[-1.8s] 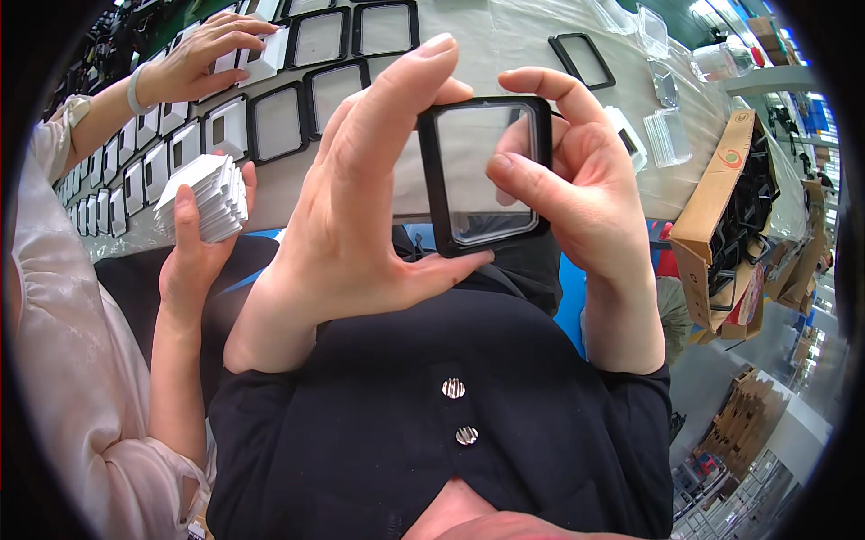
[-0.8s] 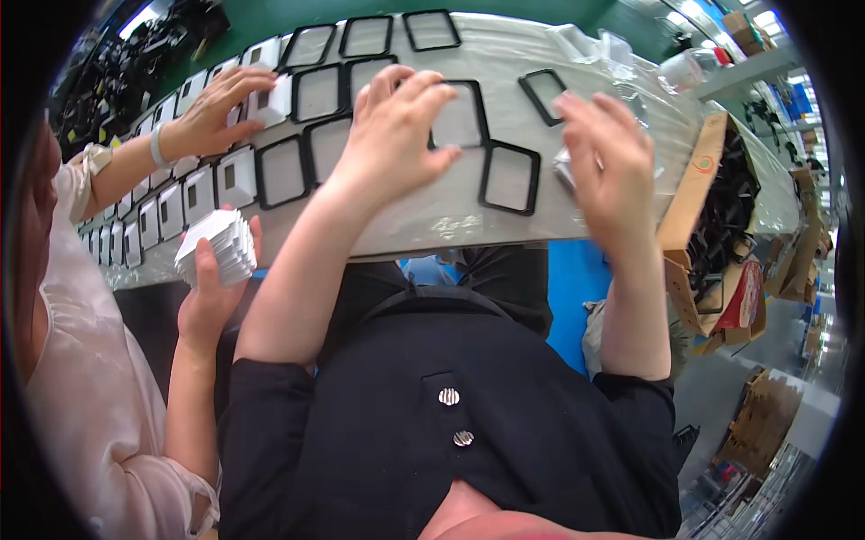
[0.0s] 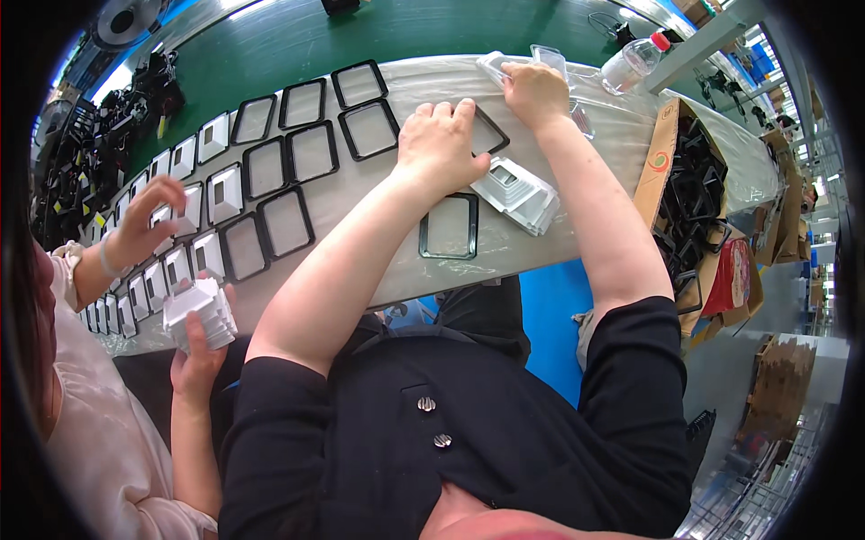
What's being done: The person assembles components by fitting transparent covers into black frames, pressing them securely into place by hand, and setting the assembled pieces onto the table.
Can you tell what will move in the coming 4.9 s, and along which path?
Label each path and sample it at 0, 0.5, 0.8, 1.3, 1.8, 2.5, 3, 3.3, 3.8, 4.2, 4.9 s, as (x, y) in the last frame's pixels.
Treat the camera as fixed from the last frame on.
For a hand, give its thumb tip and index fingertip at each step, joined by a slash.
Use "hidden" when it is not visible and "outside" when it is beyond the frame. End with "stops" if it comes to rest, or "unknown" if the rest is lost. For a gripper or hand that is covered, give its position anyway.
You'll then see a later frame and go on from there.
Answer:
black plastic frame: (484, 132) (460, 148) (422, 127) (409, 296) (385, 343) (373, 302) (358, 287) (357, 278) (359, 280) (360, 276) (363, 293)
transparent cover: hidden (520, 67) (510, 110) (427, 255) (402, 310) (383, 285) (369, 282) (367, 276) (372, 279) (373, 277) (381, 295)
left hand: (483, 159)/(463, 103) (458, 172)/(458, 117) (445, 156)/(408, 84) (458, 307)/(349, 188) (452, 352)/(334, 264) (396, 323)/(338, 243) (373, 314)/(316, 235) (368, 312)/(320, 236) (377, 320)/(318, 236) (375, 322)/(318, 232) (392, 347)/(311, 250)
right hand: (506, 78)/(510, 80) (518, 67)/(520, 69) (504, 100)/(503, 82) (452, 237)/(441, 154) (426, 292)/(415, 212) (390, 271)/(395, 211) (386, 305)/(377, 267) (378, 301)/(374, 266) (385, 296)/(367, 261) (384, 295)/(367, 265) (379, 289)/(386, 221)

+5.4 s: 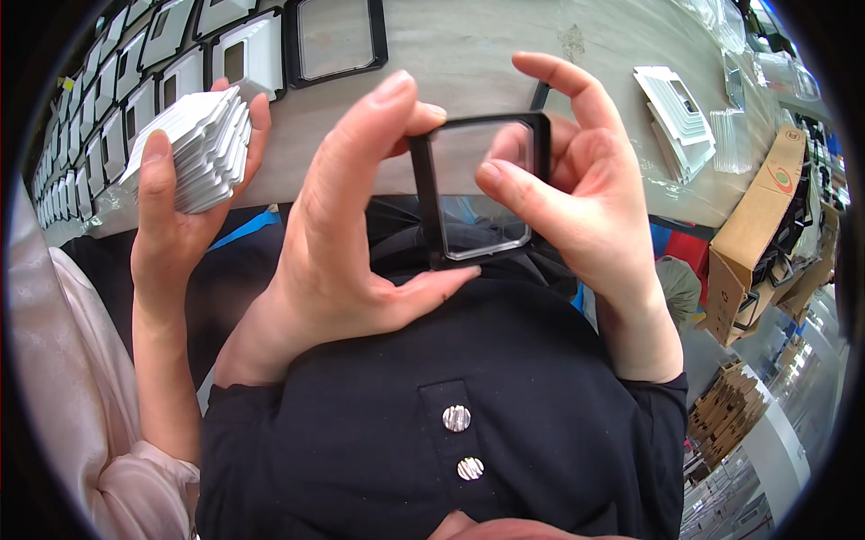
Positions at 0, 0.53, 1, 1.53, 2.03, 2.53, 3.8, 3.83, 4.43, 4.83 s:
black plastic frame: (481, 189) (438, 153) (498, 194) (543, 245) (508, 233) (448, 159) (560, 314) (557, 314) (543, 314) (526, 285)
transparent cover: (484, 189) (438, 153) (498, 194) (543, 245) (508, 233) (448, 159) (560, 314) (557, 314) (543, 314) (558, 308)
left hand: (461, 273)/(397, 64) (408, 212)/(420, 125) (472, 271)/(477, 165) (482, 309)/(518, 208) (469, 286)/(490, 206) (434, 215)/(397, 96) (507, 357)/(579, 349) (506, 357)/(582, 350) (496, 351)/(529, 322) (505, 340)/(560, 281)
right hand: (485, 172)/(511, 64) (438, 189)/(448, 128) (641, 209)/(604, 126) (589, 320)/(537, 216) (524, 253)/(552, 147) (442, 223)/(436, 154) (563, 310)/(604, 138) (561, 308)/(602, 137) (560, 306)/(580, 140) (601, 307)/(565, 161)

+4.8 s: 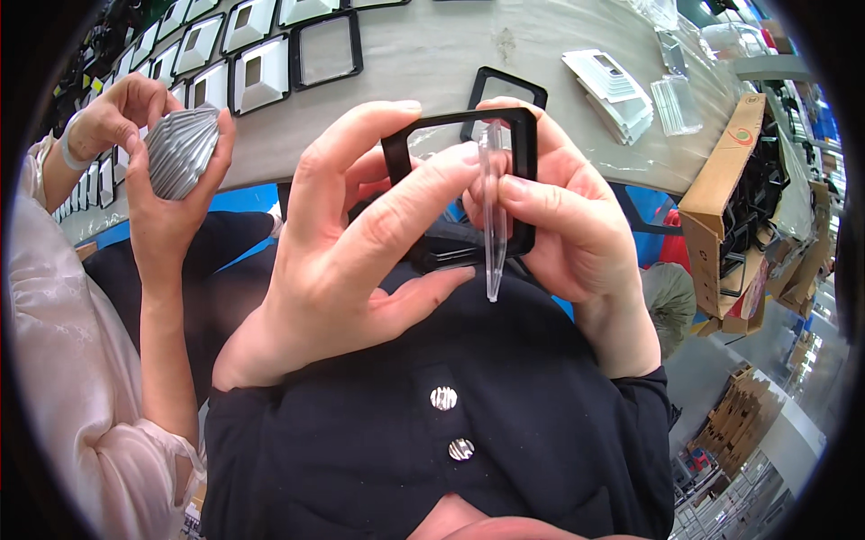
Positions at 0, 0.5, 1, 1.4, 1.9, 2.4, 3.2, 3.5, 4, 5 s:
black plastic frame: (459, 186) (454, 164) (454, 161) (431, 156) (464, 179) (473, 193) (428, 163) (415, 147) (405, 138) (430, 63)
transparent cover: (493, 209) (490, 182) (480, 176) (483, 140) (472, 180) (476, 193) (428, 163) (415, 147) (405, 138) (430, 63)
left hand: (463, 266)/(466, 149) (441, 241)/(481, 150) (446, 242)/(433, 103) (437, 226)/(377, 74) (457, 268)/(381, 69) (465, 289)/(374, 63) (432, 229)/(365, 82) (408, 195)/(378, 101) (407, 185)/(394, 131) (431, 117)/(425, 57)
right hand: (520, 188)/(483, 102) (535, 149)/(479, 119) (506, 169)/(485, 113) (529, 178)/(512, 149) (486, 168)/(534, 69) (482, 186)/(485, 60) (446, 149)/(487, 42) (428, 205)/(434, 152) (430, 183)/(431, 139) (501, 174)/(521, 118)

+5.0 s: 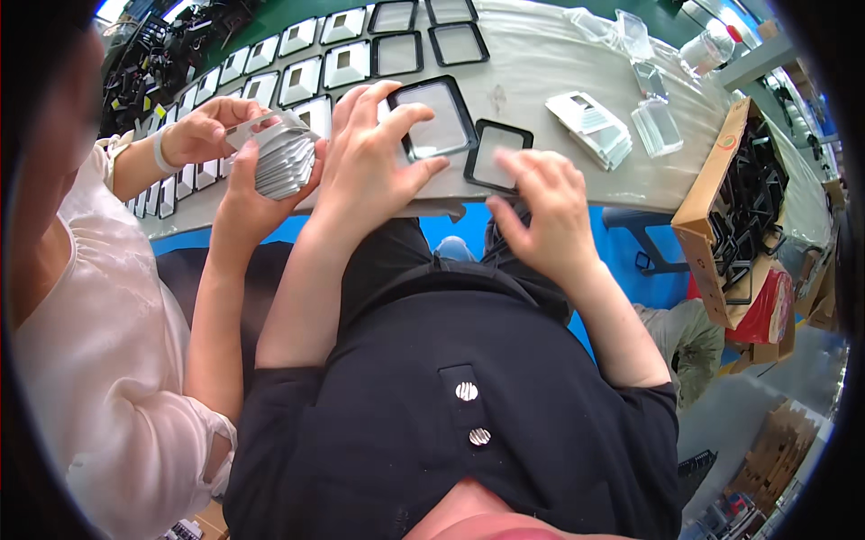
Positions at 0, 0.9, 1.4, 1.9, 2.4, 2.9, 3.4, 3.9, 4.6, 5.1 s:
black plastic frame: (432, 119) (438, 94) stops
transparent cover: (432, 119) (438, 94) stops
black plastic frame: (499, 157) (499, 157) (496, 155) (511, 186) (507, 194) (478, 171) (485, 158) (515, 15) (510, 9) (510, 9)
transparent cover: hidden hidden (588, 27) (508, 186) (506, 196) (477, 170) (485, 158) (516, 15) (510, 9) (510, 9)
left hand: (437, 161)/(428, 114) (502, 214)/(507, 148) (493, 193)/(486, 131) (494, 241)/(465, 108) (495, 250)/(466, 118) (474, 203)/(461, 128) (471, 206)/(443, 126) (440, 189)/(442, 155) (460, 188)/(471, 176) (457, 186)/(465, 179)
right hand: (496, 204)/(506, 155) (585, 31)/(594, 26) (592, 29)/(590, 20) (532, 172)/(548, 111) (521, 175)/(539, 117) (481, 223)/(485, 179) (522, 191)/(496, 160) (526, 35)/(523, 34) (710, 222)/(730, 163) (730, 192)/(736, 171)

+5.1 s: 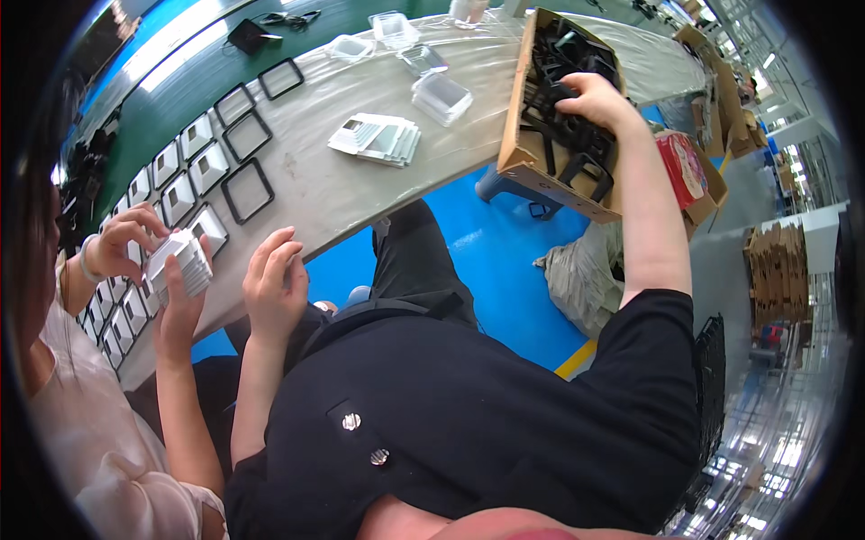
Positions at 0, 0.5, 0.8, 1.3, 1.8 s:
black plastic frame: (557, 94) (471, 55) (475, 47) (365, 88) (304, 205)
black plastic frame: hidden (494, 69) (490, 70) (481, 72) (466, 76)
left hand: (294, 256)/(295, 247) (349, 177)/(345, 147) (335, 177)/(332, 150) (358, 174)/(313, 112) (326, 241)/(284, 188)
right hand: (555, 105)/(554, 83) (480, 44)/(487, 32) (486, 37)/(481, 34) (383, 56)/(383, 48) (322, 161)/(324, 156)

